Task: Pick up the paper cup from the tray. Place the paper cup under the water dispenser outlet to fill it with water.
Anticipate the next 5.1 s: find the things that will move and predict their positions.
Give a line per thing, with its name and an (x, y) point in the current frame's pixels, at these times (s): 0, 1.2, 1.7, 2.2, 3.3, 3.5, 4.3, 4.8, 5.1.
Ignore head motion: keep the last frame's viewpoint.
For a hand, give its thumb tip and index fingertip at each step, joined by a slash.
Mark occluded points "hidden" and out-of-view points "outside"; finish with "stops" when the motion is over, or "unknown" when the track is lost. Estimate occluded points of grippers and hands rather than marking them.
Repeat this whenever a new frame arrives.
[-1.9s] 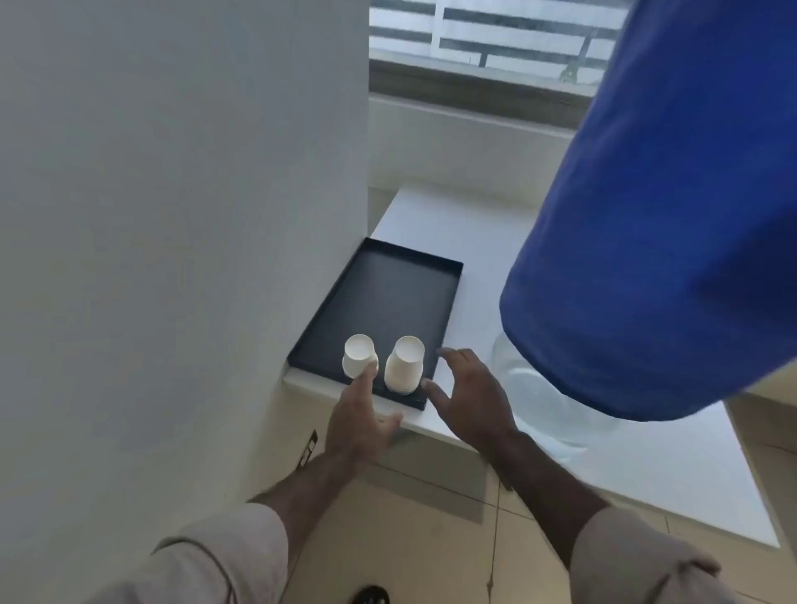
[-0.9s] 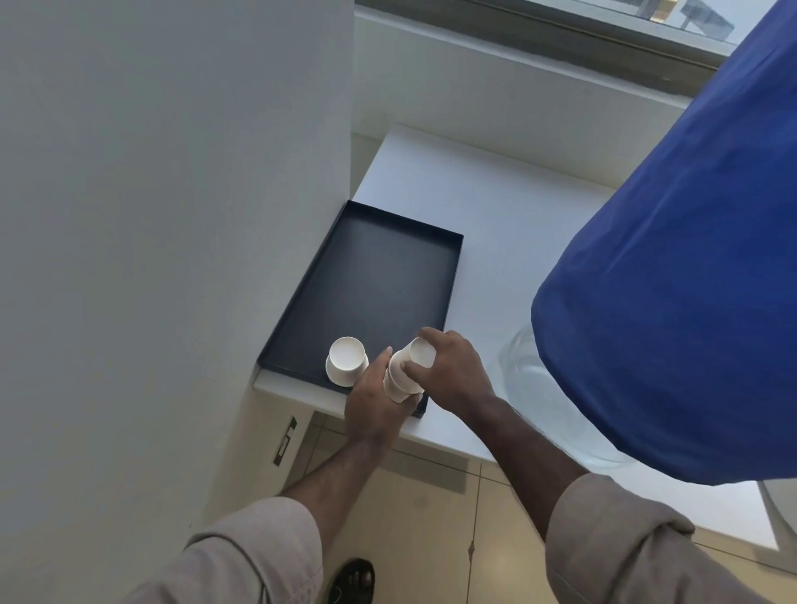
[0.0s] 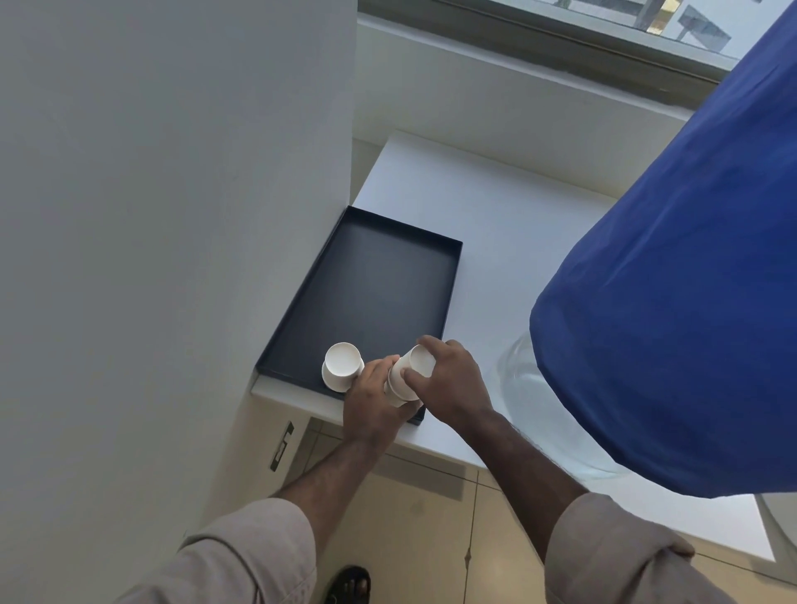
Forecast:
white paper cup: (415, 366) (422, 361) (425, 355) (432, 353) (466, 400) (506, 456) (515, 547) (528, 522) (531, 512)
left hand: (424, 397)/(401, 362) (410, 399)/(393, 365) (387, 378)/(395, 382) (385, 385)/(389, 391) (472, 392)/(469, 386) (534, 473)/(501, 426) (531, 576)/(510, 525) (546, 545)/(520, 503) (551, 535)/(522, 493)
right hand: (404, 366)/(417, 340) (412, 357)/(424, 331) (414, 356)/(425, 328) (420, 354)/(433, 324) (472, 431)/(500, 402) (507, 498)/(528, 451) (561, 555)/(555, 512) (566, 532)/(555, 517) (579, 526)/(556, 511)

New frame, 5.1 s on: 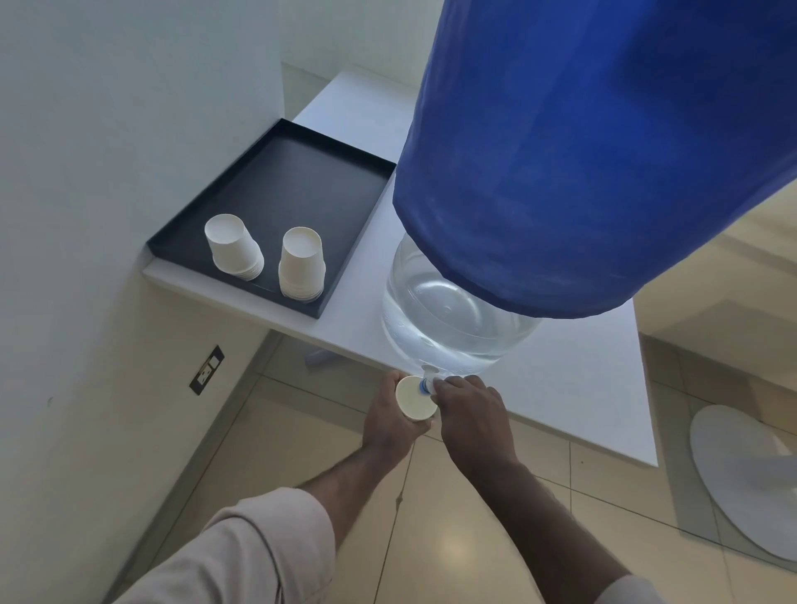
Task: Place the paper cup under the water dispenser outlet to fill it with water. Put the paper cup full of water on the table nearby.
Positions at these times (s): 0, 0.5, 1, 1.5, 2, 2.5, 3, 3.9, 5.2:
white paper cup: (416, 399) (418, 397) (417, 399) (416, 397) (415, 397) (415, 396) (414, 396) (414, 398) (406, 415)
left hand: (437, 424)/(412, 383) (444, 420)/(413, 380) (440, 421)/(410, 380) (441, 421)/(410, 380) (440, 420)/(410, 380) (440, 420)/(409, 379) (440, 419)/(409, 378) (441, 421)/(412, 380) (426, 443)/(401, 399)
right hand: (451, 399)/(433, 388) (448, 396)/(434, 388) (446, 394)/(434, 391) (445, 391)/(434, 389) (444, 390)/(433, 386) (441, 387)/(431, 382) (442, 388)/(433, 385) (434, 418)/(433, 384) (439, 431)/(438, 413)

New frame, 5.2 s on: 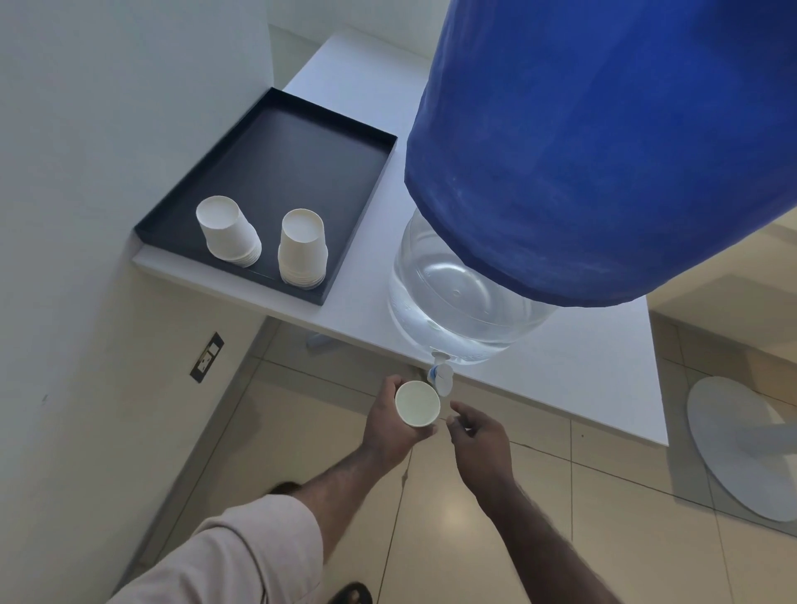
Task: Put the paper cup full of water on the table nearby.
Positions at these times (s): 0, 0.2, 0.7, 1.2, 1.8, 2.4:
white paper cup: (417, 403) (413, 415) (422, 432) (472, 425) (578, 425) (646, 393)
left hand: (438, 431)/(411, 387) (433, 447)/(411, 399) (422, 470)/(422, 419) (445, 441)/(464, 405) (545, 417)/(559, 400) (616, 380)/(638, 377)
right hand: (452, 420)/(450, 401) (440, 423)/(432, 404) (454, 448)/(432, 418) (505, 448)/(488, 417) (608, 453)/(598, 420) (672, 416)/(661, 390)

